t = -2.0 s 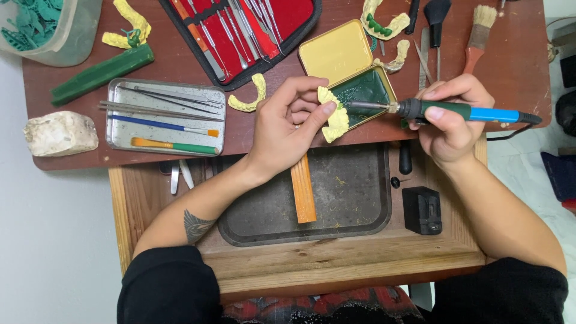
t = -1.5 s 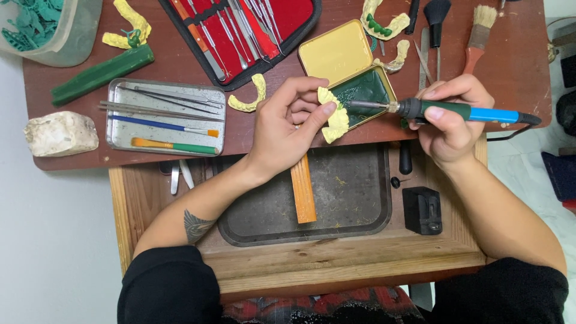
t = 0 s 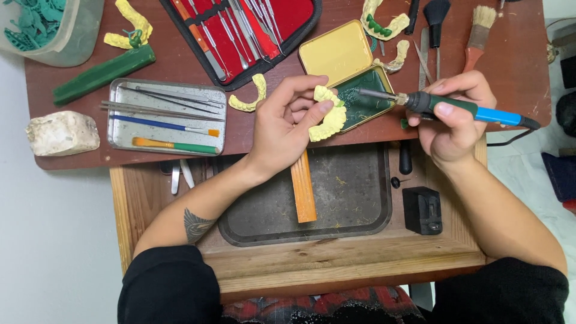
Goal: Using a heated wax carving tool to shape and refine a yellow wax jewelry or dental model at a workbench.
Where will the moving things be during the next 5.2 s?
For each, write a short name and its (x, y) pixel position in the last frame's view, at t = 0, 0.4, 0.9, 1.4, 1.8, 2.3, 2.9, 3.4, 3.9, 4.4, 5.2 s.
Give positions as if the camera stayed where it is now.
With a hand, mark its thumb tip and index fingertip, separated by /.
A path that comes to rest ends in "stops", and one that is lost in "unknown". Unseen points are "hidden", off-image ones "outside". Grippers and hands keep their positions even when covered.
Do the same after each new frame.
yellow dental arch model: (333, 115) (336, 115) (328, 108) (328, 101) (328, 105) (328, 102) (326, 90) (329, 91) stops
blue and green heated wax carving tool: (452, 107) (453, 112) (451, 111) (447, 107) (445, 105) (445, 104) (444, 102) (444, 101) (445, 102) (446, 102) (441, 115)
left hand: (328, 105)/(325, 82) (329, 107)/(323, 86) (321, 100)/(310, 80) (336, 119)/(321, 59) (332, 118)/(332, 86) (338, 122)/(320, 88) (332, 107)/(298, 63) (331, 105)/(323, 64) (323, 98)/(325, 61) (324, 98)/(324, 61) (322, 99)/(321, 56)
right hand: (438, 106)/(438, 94) (436, 109)/(441, 100) (434, 109)/(440, 99) (426, 99)/(431, 98) (425, 97)/(431, 98) (428, 94)/(432, 98) (425, 92)/(431, 97) (427, 92)/(434, 97) (426, 91)/(431, 98) (428, 91)/(433, 98) (424, 115)/(427, 103)

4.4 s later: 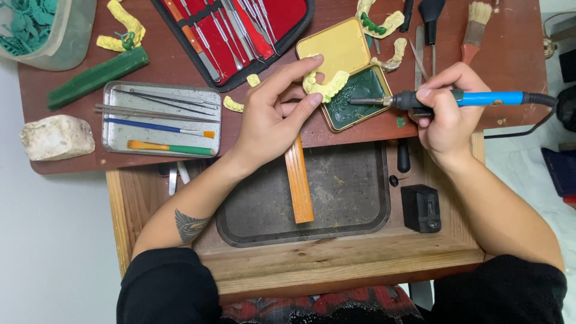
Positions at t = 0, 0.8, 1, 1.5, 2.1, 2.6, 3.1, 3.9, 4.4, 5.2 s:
blue and green heated wax carving tool: (442, 99) (437, 113) (434, 113) (434, 111) (433, 111) (433, 110) (433, 110) (433, 110) (436, 110) (445, 102)
right hand: (424, 89)/(429, 96) (420, 112)/(423, 100) (417, 112)/(422, 102) (417, 109)/(422, 100) (416, 108)/(420, 99) (416, 107)/(420, 99) (417, 107)/(419, 99) (416, 108)/(420, 99) (419, 107)/(424, 98) (429, 93)/(436, 94)

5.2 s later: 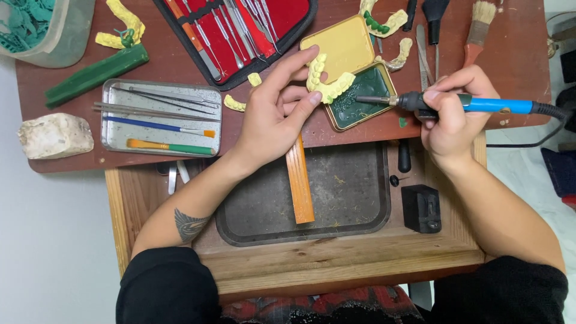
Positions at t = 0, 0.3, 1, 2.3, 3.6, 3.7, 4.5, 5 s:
blue and green heated wax carving tool: (448, 103) (450, 103) (449, 103) (450, 102) (443, 115) (438, 114) stops
right hand: (432, 94)/(439, 95) (436, 93)/(441, 97) (437, 93)/(443, 97) (436, 93)/(441, 95) (425, 111)/(429, 100) (422, 110)/(427, 101) (417, 111)/(423, 102) (418, 108)/(424, 101)

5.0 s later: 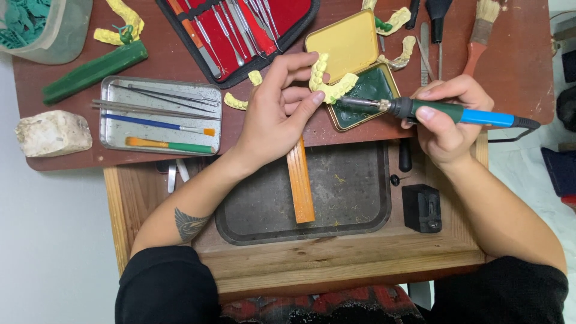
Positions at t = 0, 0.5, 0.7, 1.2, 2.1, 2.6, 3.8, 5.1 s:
left hand: (321, 96)/(314, 58) (320, 96)/(315, 59) (320, 95)/(316, 58) (319, 95)/(317, 58) (320, 96)/(318, 61) (317, 96)/(320, 64) (325, 101)/(329, 69) (337, 122)/(319, 89)

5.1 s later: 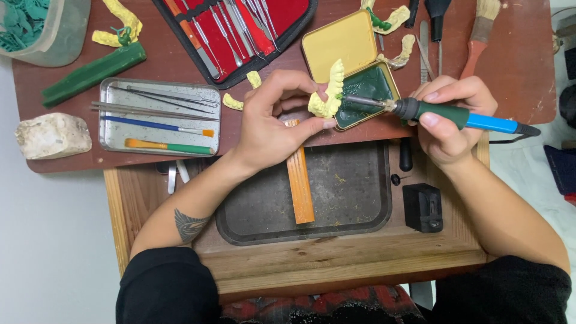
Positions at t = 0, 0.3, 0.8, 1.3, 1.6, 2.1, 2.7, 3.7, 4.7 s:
blue and green heated wax carving tool: (443, 114) (443, 114) (443, 114) (442, 114) (441, 114) (442, 115) (454, 110) (453, 105) (450, 103)
left hand: (335, 123)/(317, 90) (335, 123)/(318, 90) (334, 124)/(317, 90) (335, 123)/(318, 91) (336, 123)/(317, 91) (335, 123)/(317, 90) (334, 121)/(311, 85) (325, 102)/(314, 61) (330, 105)/(311, 68)
right hand: (424, 114)/(435, 101) (425, 114)/(434, 100) (424, 114)/(434, 100) (423, 114)/(434, 100) (422, 114)/(433, 100) (424, 114)/(433, 100) (438, 109)/(444, 94) (435, 97)/(439, 96) (434, 92)/(438, 95)

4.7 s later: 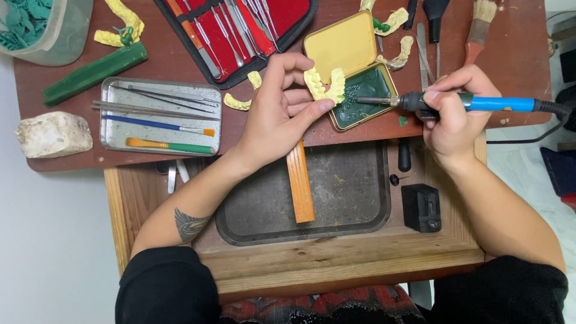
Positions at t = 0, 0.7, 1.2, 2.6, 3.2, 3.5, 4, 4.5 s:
blue and green heated wax carving tool: (448, 103) (450, 102) (457, 109) (447, 111) (447, 111) (451, 113) (446, 114) (446, 114)
left hand: (330, 104)/(311, 68) (331, 106)/(315, 69) (329, 104)/(311, 68) (325, 98)/(307, 67) (325, 97)/(307, 67) (322, 93)/(303, 68) stops
right hand: (432, 92)/(437, 95) (435, 94)/(439, 95) (441, 105)/(441, 94) (429, 107)/(434, 98) (429, 107)/(434, 98) (433, 114)/(438, 97) (426, 117)/(435, 100) (427, 115)/(435, 100)

